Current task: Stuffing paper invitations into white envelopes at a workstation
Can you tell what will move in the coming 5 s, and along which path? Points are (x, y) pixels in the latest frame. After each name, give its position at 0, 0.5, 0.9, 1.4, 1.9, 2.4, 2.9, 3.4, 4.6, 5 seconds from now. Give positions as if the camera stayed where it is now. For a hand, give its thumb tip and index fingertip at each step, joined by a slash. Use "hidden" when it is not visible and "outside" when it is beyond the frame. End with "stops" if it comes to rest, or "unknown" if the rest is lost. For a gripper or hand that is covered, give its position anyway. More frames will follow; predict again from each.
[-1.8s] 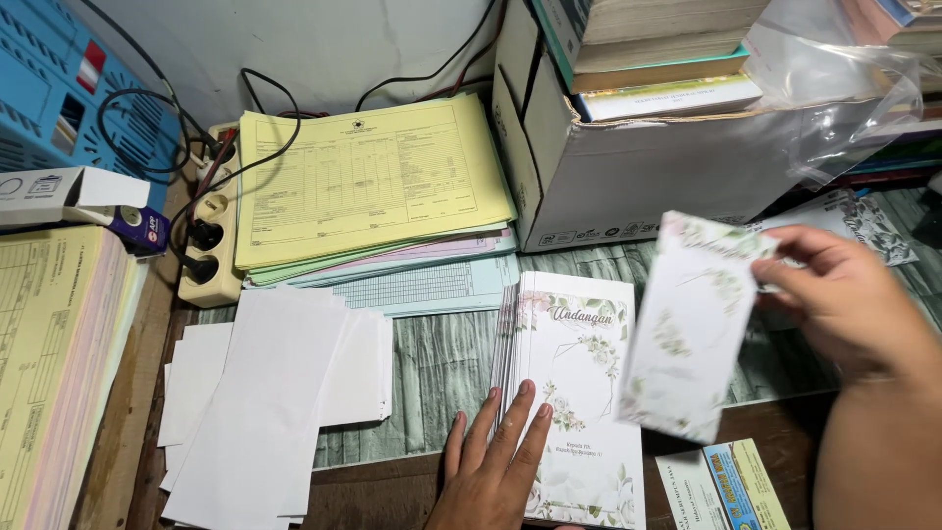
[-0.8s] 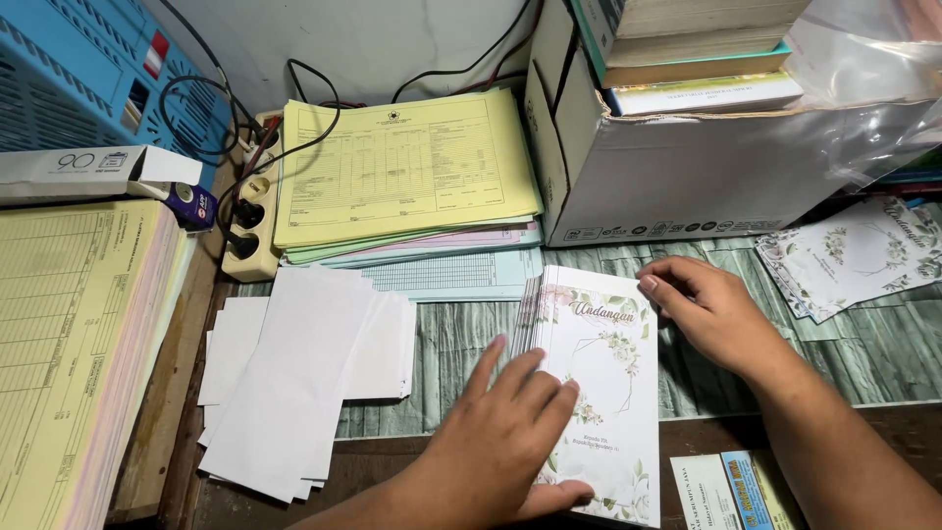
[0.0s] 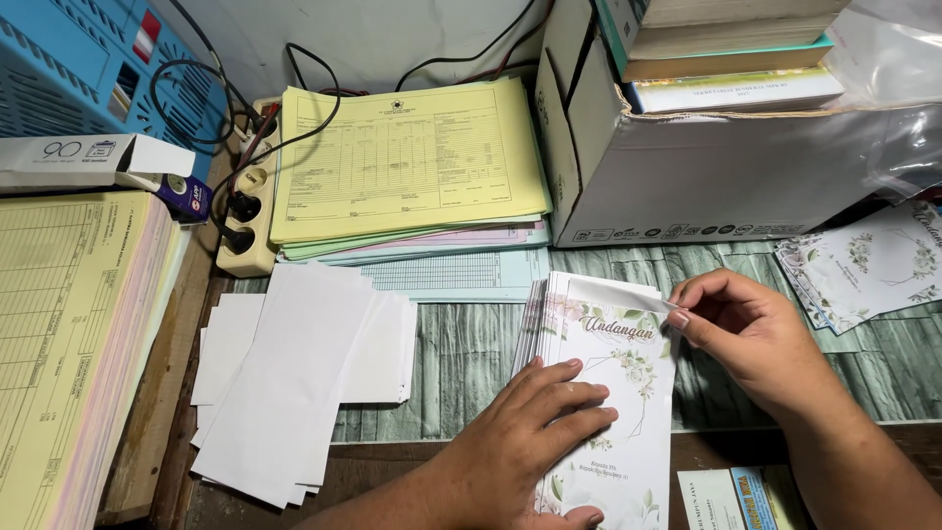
floral invitation card: (609, 421) (591, 447) (579, 441) (562, 435) (578, 438) (560, 444) (545, 448) (561, 448) outside (896, 282)
white envelope: (661, 412) (662, 434) (647, 420) (779, 286) (779, 483) (569, 415) (326, 381) (283, 376) stops
left hand: (597, 525)/(612, 414) (558, 417)/(557, 343) (550, 398)/(555, 372) (536, 377)/(545, 360) (547, 429)/(573, 358) (535, 378)/(548, 393) (322, 326)/(321, 290) (440, 395)/(396, 321) (562, 442)/(563, 386) (564, 450)/(562, 390)
right hand: (674, 320)/(685, 312) (672, 350)/(686, 332) (659, 341)/(653, 327) (883, 258)/(900, 246) (890, 385)/(867, 388) (673, 365)/(653, 302) (612, 401)/(585, 390) (603, 403)/(585, 387) outside (935, 266)/outside

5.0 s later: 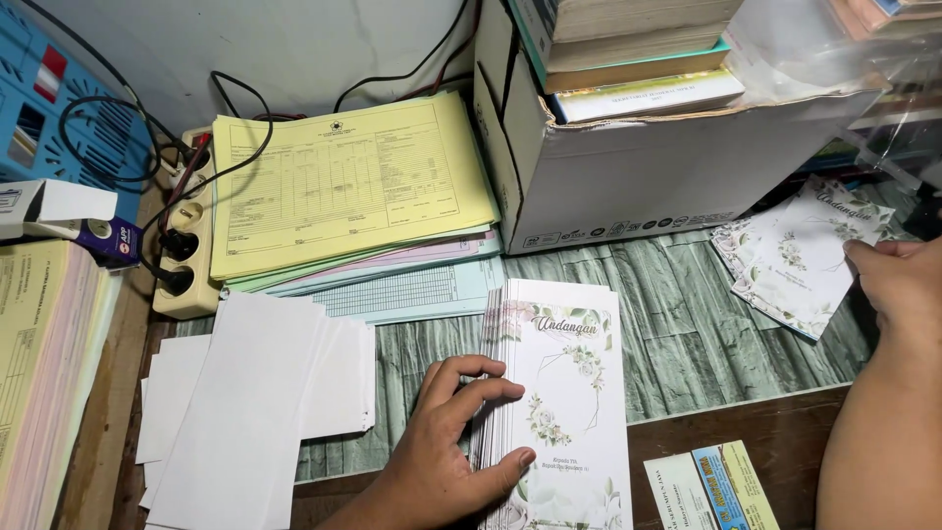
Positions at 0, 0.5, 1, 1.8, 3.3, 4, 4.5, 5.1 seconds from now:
floral invitation card: (810, 258) (764, 249) (764, 249) (764, 249) (764, 249) (764, 249) (764, 249) hidden
floral invitation card: (565, 412) (565, 412) (565, 412) (542, 439) (500, 401) hidden hidden (745, 285)
white envelope: hidden hidden hidden (617, 415) (437, 271) (381, 326) (398, 335) (406, 341)
left hand: (526, 455)/(519, 396) (522, 457)/(518, 397) (527, 472)/(522, 374) (511, 432)/(496, 356) (434, 371)/(384, 303) (361, 355)/(324, 309) (370, 362)/(342, 310) (377, 367)/(348, 310)
right hand: (849, 236)/(887, 239) (853, 226)/(902, 222) (643, 317)/(629, 298) (620, 346)/(628, 330) (616, 408)/(575, 310) unknown

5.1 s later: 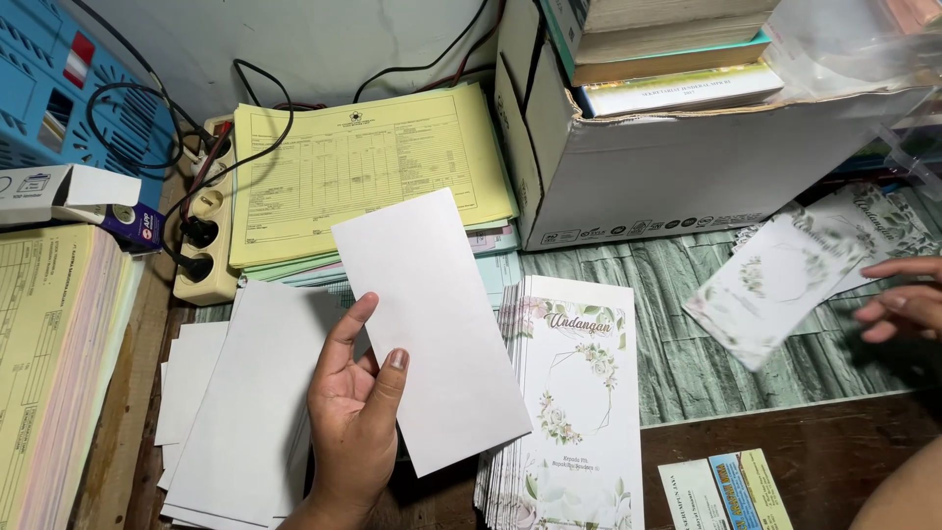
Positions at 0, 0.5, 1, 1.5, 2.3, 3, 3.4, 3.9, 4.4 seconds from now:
floral invitation card: (773, 287) (776, 274) (773, 264) (818, 239) (798, 268) stops
floral invitation card: (578, 412) (578, 412) (578, 412) (578, 412) (578, 412) (584, 411) (591, 409) (574, 424) (567, 441)
white envelope: (431, 331) (433, 333) (441, 338) (457, 346) (256, 407) stops
left hand: (401, 357)/(373, 299) (403, 357)/(375, 299) (407, 361)/(384, 301) (423, 364)/(397, 300) (226, 391)/(215, 345) outside/(601, 452) outside/(620, 466) (581, 474)/(532, 339) (600, 496)/(559, 351)
right hand: (891, 295)/(865, 271) (670, 322)/(669, 253) (690, 303)/(709, 287) (760, 279)/(761, 256) (622, 317)/(618, 296) (633, 306)/(627, 286) (647, 328)/(642, 297) (644, 355)/(640, 330) (657, 337)/(655, 315)

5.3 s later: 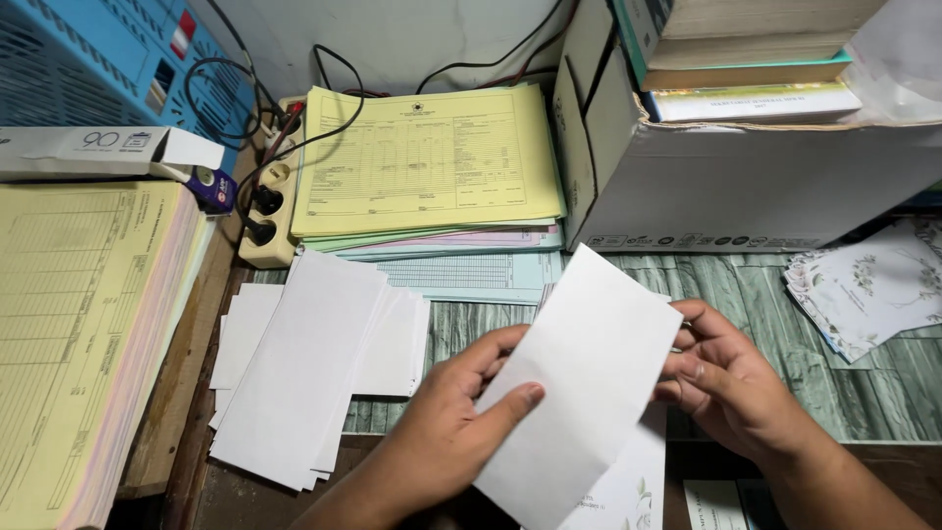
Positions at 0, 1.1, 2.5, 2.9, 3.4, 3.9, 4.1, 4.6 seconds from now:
floral invitation card: hidden (586, 443) (907, 349) (882, 300) (890, 294) stops
floral invitation card: hidden (636, 409) (636, 409) (636, 409) (636, 409) (636, 409) (636, 409) (638, 434)
left hand: (538, 388)/(550, 337) (561, 415)/(535, 379) (586, 444)/(586, 414) outside/(590, 446) outside/(596, 450) outside/(601, 456) outside/(600, 456) outside/(612, 412)
right hand: (680, 362)/(661, 318) (690, 343)/(670, 334) outside outside (701, 325)/(687, 299) (678, 321)/(683, 302) (680, 320)/(691, 288) (710, 341)/(698, 314)

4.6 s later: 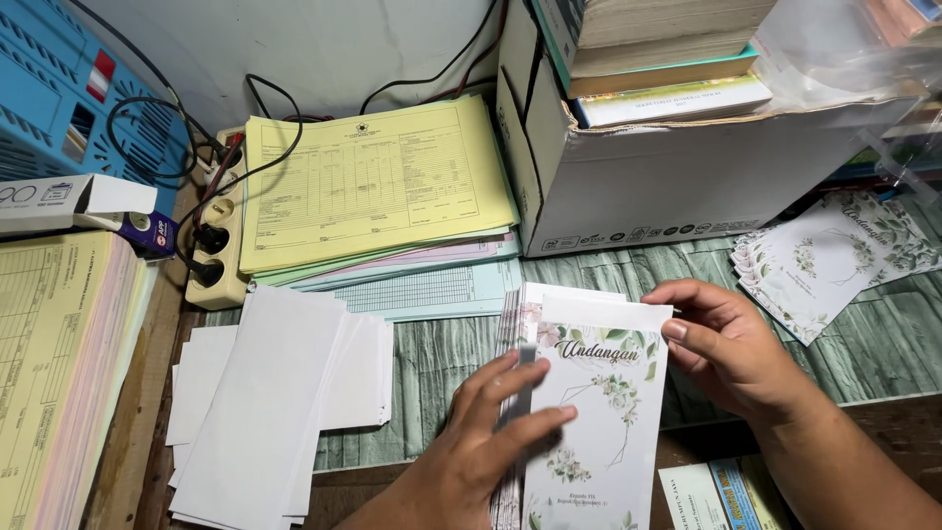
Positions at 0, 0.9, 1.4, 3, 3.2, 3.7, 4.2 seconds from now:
floral invitation card: (592, 434) (520, 439) hidden (641, 395) (736, 330) (804, 274) (804, 274)
white envelope: (640, 321) (757, 314) (568, 402) (258, 410) stops
left hand: outside/(574, 413) (476, 379)/(499, 361) (531, 438)/(540, 423) (523, 479)/(523, 397) (559, 485)/(553, 402) outside/(576, 452) outside/(570, 451)
right hand: (665, 329)/(652, 303) (828, 282)/(828, 244) (675, 331)/(674, 312) (704, 311)/(695, 281) (811, 271)/(810, 243) (881, 233)/(911, 219) (608, 343)/(606, 313)

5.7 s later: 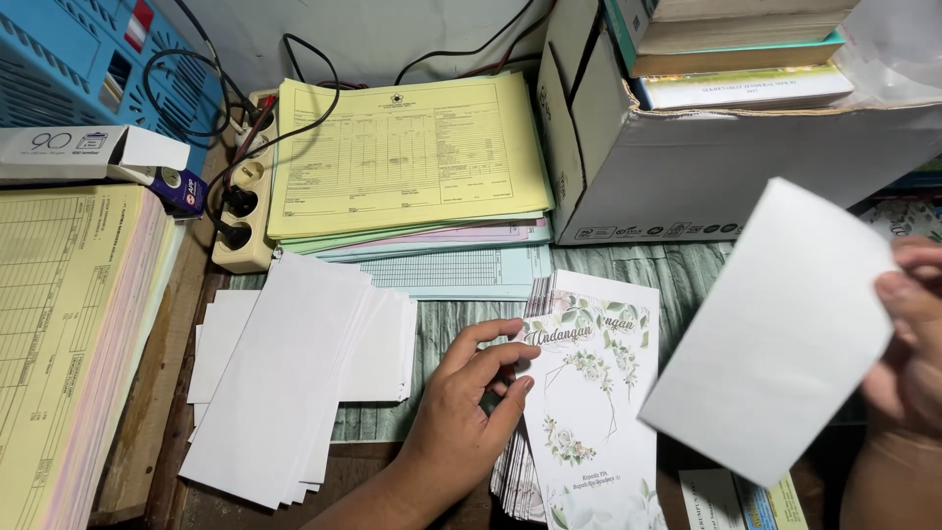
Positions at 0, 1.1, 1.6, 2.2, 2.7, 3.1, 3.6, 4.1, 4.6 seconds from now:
floral invitation card: (584, 430) (590, 429) (601, 433) (623, 422) (880, 307) (867, 290) (872, 276) stops
floral invitation card: (630, 353) (630, 353) (630, 353) (630, 353) (630, 353) (630, 353) (630, 353) (630, 353) (608, 405)
white envelope: (773, 331) (323, 371) (296, 363) stops
left hand: (524, 381)/(539, 355) (279, 377)/(290, 330) (375, 376)/(345, 325) (580, 499)/(564, 343) (574, 524)/(592, 384) outside/(593, 382) outside/(591, 405) outside/(595, 411) outside/(598, 410)
right hand: (884, 281)/(903, 267) (666, 370)/(649, 340) (627, 391)/(626, 304) (662, 332)/(660, 326) outside outside (736, 315)/(766, 304) (650, 336)/(641, 307) (666, 335)/(672, 330)

